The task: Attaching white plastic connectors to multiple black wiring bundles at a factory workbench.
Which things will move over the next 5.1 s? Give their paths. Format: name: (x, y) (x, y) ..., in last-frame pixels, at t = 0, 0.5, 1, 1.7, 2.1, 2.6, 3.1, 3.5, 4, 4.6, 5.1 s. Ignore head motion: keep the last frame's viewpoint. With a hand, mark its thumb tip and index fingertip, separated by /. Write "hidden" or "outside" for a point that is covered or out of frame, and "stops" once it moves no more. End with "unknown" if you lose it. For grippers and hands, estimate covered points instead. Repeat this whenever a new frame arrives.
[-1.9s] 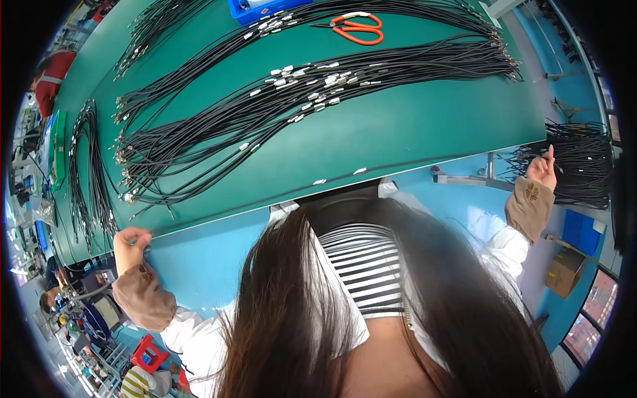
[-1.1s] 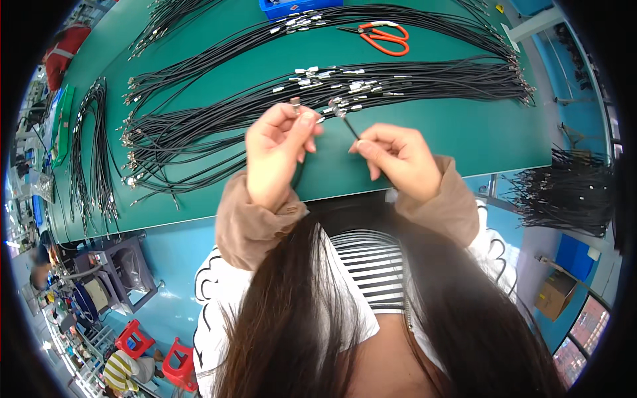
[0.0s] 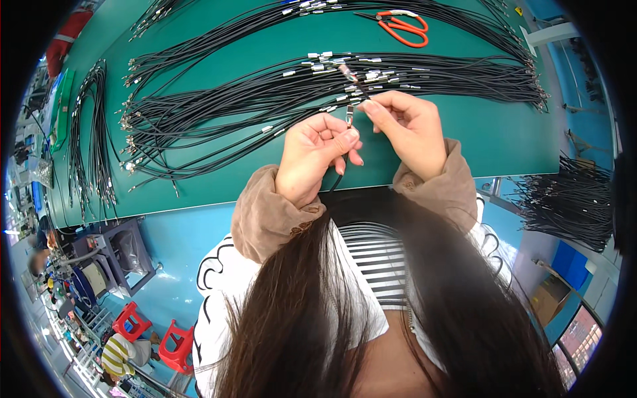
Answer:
black cable with white sleeves and metal terminals: (337, 181) (339, 184) (324, 142) hidden hidden hidden hidden hidden hidden hidden hidden
black cable with white sleeves and metal terminals: hidden hidden hidden hidden (349, 120) (377, 164) (359, 196) (309, 173) (316, 166) (320, 170) (340, 177)
left hand: (354, 131)/(353, 135) (358, 136)/(357, 138) (54, 184)/(61, 183) (287, 112)/(286, 107) (268, 133)/(262, 130) (157, 193)/(158, 187) (150, 213)/(147, 212) (311, 107)/(314, 109) (325, 107)/(321, 105) (331, 111)/(329, 110) (352, 131)/(359, 138)

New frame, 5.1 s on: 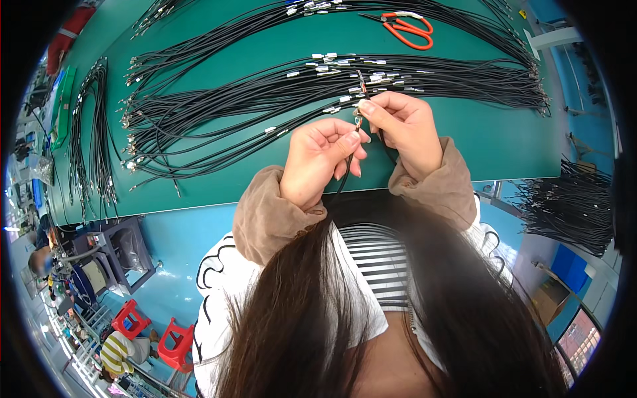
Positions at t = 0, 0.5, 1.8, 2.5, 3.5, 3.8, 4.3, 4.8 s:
black cable with white sleeves and metal terminals: (343, 180) (266, 199) hidden hidden hidden hidden hidden hidden
black cable with white sleeves and metal terminals: hidden hidden hidden (348, 107) (393, 142) (421, 153) (377, 206) (318, 165)
left hand: (356, 134)/(363, 140) (179, 113)/(180, 108) (305, 121)/(302, 114) (291, 111)/(292, 108) (252, 160)/(265, 147) (176, 160)/(180, 153) (139, 194)/(137, 194) (319, 96)/(327, 100)
right hand: (366, 109)/(360, 109) (517, 85)/(513, 80) (460, 102)/(449, 97) (406, 119)/(402, 103) (572, 162)/(580, 155) (565, 192)/(565, 185) (559, 146)/(550, 134) (362, 145)/(362, 150)

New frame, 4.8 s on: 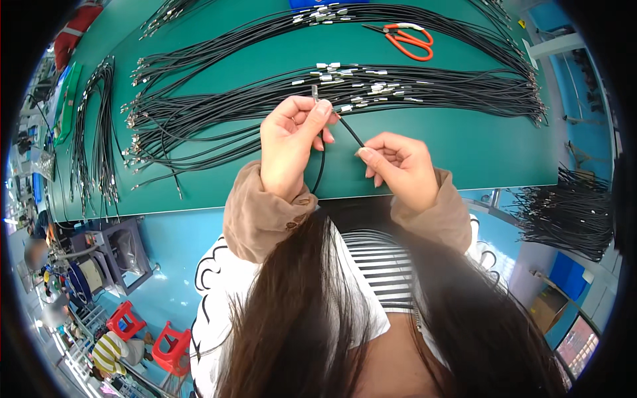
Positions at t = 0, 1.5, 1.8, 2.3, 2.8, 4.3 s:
black cable with white sleeves and metal terminals: (321, 171) (345, 186) (347, 184) (346, 186) (376, 202) hidden
left hand: (325, 104)/(332, 108) (365, 146)/(362, 145) (361, 148)/(366, 145) (363, 153)/(367, 150) (119, 112)/(122, 104) (224, 137)/(214, 137)
right hand: (364, 153)/(364, 158) (372, 118)/(361, 112) (371, 119)/(361, 118) (374, 125)/(364, 128) (584, 114)/(580, 106) (519, 122)/(515, 116)

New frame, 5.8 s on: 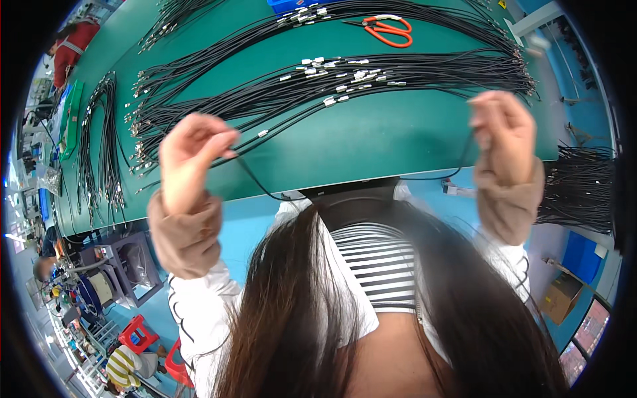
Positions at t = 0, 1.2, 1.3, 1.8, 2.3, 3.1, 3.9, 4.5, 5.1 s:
black cable with white sleeves and metal terminals: (289, 198) (324, 161) (325, 161) (330, 162) (334, 162) (336, 164) (336, 165) (345, 164) (328, 160)
left hand: (228, 136)/(225, 128) (332, 105)/(322, 111) (335, 104)/(324, 111) (336, 101)/(326, 111) (341, 114)/(334, 110) (362, 127)/(344, 118) (357, 122)/(340, 118) (354, 124)/(358, 124) (340, 113)/(336, 105)
right hand: (485, 102)/(473, 100) (364, 138)/(363, 140) (364, 139)/(363, 142) (367, 137)/(365, 144) (367, 131)/(365, 137) (357, 113)/(359, 108) (372, 132)/(376, 130) (360, 98)/(358, 102) (356, 114)/(354, 97)

